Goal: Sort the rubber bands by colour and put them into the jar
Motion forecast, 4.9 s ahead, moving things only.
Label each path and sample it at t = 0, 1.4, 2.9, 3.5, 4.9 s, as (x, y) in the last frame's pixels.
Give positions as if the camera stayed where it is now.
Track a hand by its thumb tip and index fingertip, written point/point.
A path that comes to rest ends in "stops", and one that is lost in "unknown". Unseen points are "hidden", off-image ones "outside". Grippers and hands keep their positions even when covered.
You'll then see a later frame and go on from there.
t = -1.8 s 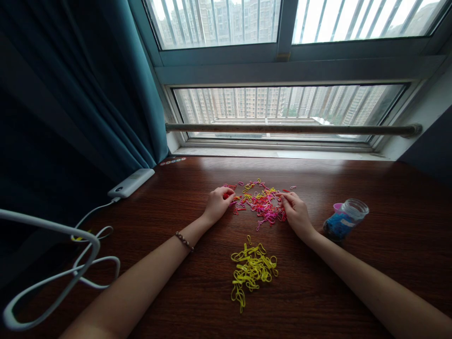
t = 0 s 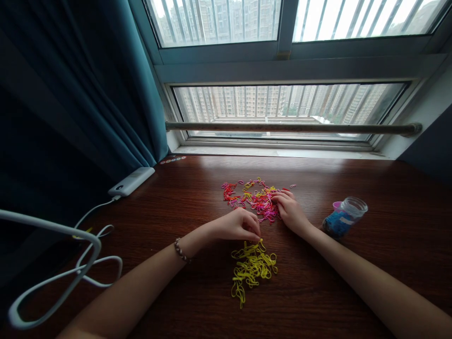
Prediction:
left hand: (261, 242)/(262, 242) (236, 200)/(238, 199) (235, 194)/(236, 192) (234, 194)/(235, 193) (233, 192)/(230, 193)
right hand: (278, 202)/(269, 201) (257, 249)/(249, 246) (277, 203)/(271, 197) (275, 206)/(268, 204) (266, 239)/(255, 241)

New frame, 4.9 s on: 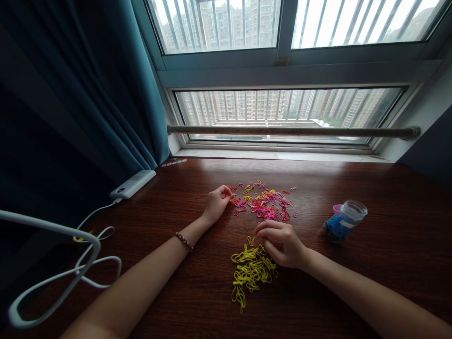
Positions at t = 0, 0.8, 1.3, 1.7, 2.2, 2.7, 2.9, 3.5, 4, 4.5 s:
yellow rubber band: hidden hidden hidden hidden (268, 192) (255, 213) (248, 247) hidden hidden hidden
yellow rubber band: hidden hidden hidden hidden hidden (236, 195) (237, 192) (257, 243) hidden hidden
left hand: (234, 195)/(231, 196) (252, 221)/(254, 227) (246, 206)/(251, 207) (242, 207)/(246, 196) (245, 209)/(250, 199) (236, 196)/(236, 196) (236, 195)/(237, 191) (262, 239)/(260, 245) (242, 202)/(245, 201) (242, 204)/(248, 201)
right hand: (266, 242)/(256, 244) (278, 207)/(270, 206) (273, 195)/(269, 192) (280, 192)/(273, 190) (270, 193)/(269, 191) (259, 211)/(257, 212) (256, 246)/(249, 246) (279, 196)/(272, 192) stops

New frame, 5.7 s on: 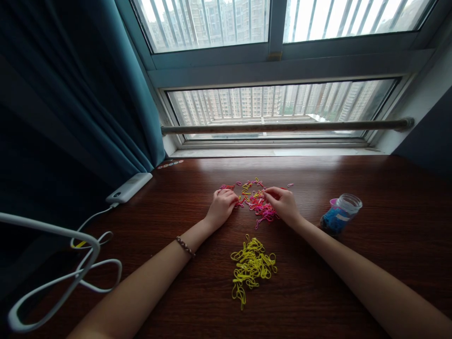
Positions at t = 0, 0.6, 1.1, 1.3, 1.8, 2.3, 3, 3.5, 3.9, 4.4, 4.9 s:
yellow rubber band: hidden (243, 197) (258, 233) hidden hidden hidden hidden hidden hidden hidden hidden
yellow rubber band: hidden hidden hidden (259, 195) (243, 243) hidden hidden hidden hidden hidden hidden
yellow rubber band: hidden hidden hidden hidden hidden (242, 203) (252, 235) hidden hidden hidden hidden
yellow rubber band: hidden hidden hidden hidden hidden hidden hidden hidden (245, 194) (252, 216) hidden
left hand: (238, 201)/(239, 203) (240, 201)/(243, 200) (257, 225)/(257, 230) (241, 199)/(245, 195) (241, 203)/(239, 199) (241, 203)/(241, 206) (242, 202)/(246, 201) (243, 204)/(246, 192) (242, 204)/(245, 192) (248, 218)/(252, 218) (245, 207)/(250, 200)
right hand: (264, 195)/(261, 195) (274, 195)/(270, 194) (273, 191)/(270, 192) (263, 197)/(260, 198) (241, 237)/(242, 242) (276, 186)/(272, 186) (276, 191)/(269, 189) (252, 225)/(246, 231) (274, 192)/(268, 191) (269, 195)/(265, 196) (272, 192)/(267, 193)

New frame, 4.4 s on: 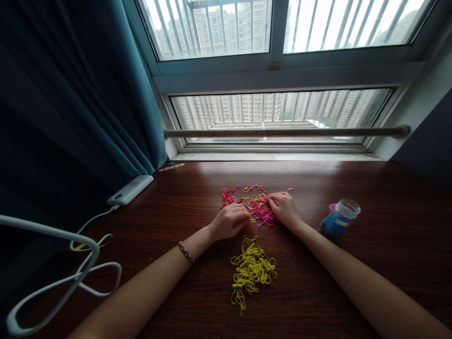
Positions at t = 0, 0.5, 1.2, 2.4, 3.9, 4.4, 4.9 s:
left hand: (249, 222)/(252, 222) (246, 211)/(250, 204) (245, 211)/(249, 201) (243, 208)/(246, 208) (238, 207)/(245, 207) (236, 210)/(247, 206) (237, 208)/(246, 203)
right hand: (269, 199)/(265, 201) (272, 196)/(267, 197) (266, 199)/(262, 204) (259, 205)/(255, 202) (260, 206)/(255, 202) (260, 205)/(255, 203) (262, 203)/(257, 206)

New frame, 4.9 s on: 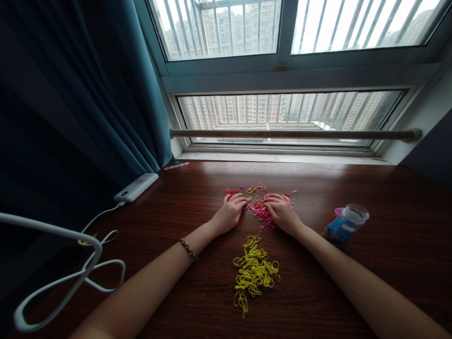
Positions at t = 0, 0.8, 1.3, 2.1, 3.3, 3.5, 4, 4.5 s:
yellow rubber band: hidden (248, 204) (265, 241) hidden hidden hidden hidden hidden
yellow rubber band: hidden hidden (270, 202) (259, 209) hidden hidden hidden hidden
yellow rubber band: hidden hidden hidden hidden hidden (248, 195) (270, 243) hidden
left hand: (241, 209)/(250, 204) (245, 206)/(247, 207) (264, 243)/(266, 243) (244, 202)/(247, 194) (247, 206)/(252, 195) (243, 203)/(249, 196) (264, 242)/(269, 242) (265, 251)/(265, 247)
right hand: (266, 205)/(261, 207) (271, 196)/(265, 208) (273, 203)/(270, 201) (263, 210)/(260, 210) (275, 197)/(276, 207) (274, 198)/(278, 210) (275, 197)/(274, 206) (274, 203)/(272, 199)

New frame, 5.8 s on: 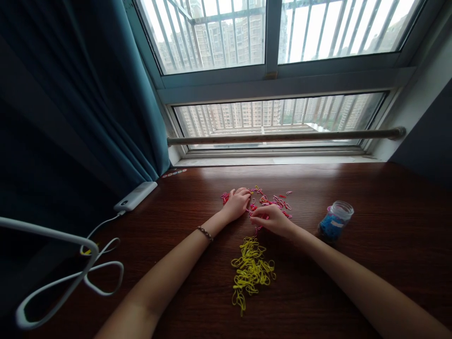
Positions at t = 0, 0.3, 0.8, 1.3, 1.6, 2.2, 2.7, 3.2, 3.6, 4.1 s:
yellow rubber band: hidden hidden hidden (248, 207) (251, 219) (265, 250) hidden hidden hidden hidden
yellow rubber band: hidden hidden hidden hidden hidden hidden (244, 235) (237, 261) stops
left hand: (250, 199)/(254, 196) (244, 201)/(244, 202) (242, 207)/(245, 202) (247, 211)/(250, 208) (249, 223)/(255, 218) (259, 261)/(261, 260) (241, 203)/(240, 207) (256, 184)/(259, 185) (253, 187)/(254, 188) (249, 183)/(250, 181)
right hand: (252, 219)/(251, 224) (261, 203)/(259, 206) (270, 201)/(265, 197) (269, 204)/(261, 199) (271, 203)/(263, 202) (274, 200)/(266, 197) (246, 235)/(246, 233) (241, 267)/(245, 259) (241, 268)/(244, 259) (241, 271)/(243, 262)

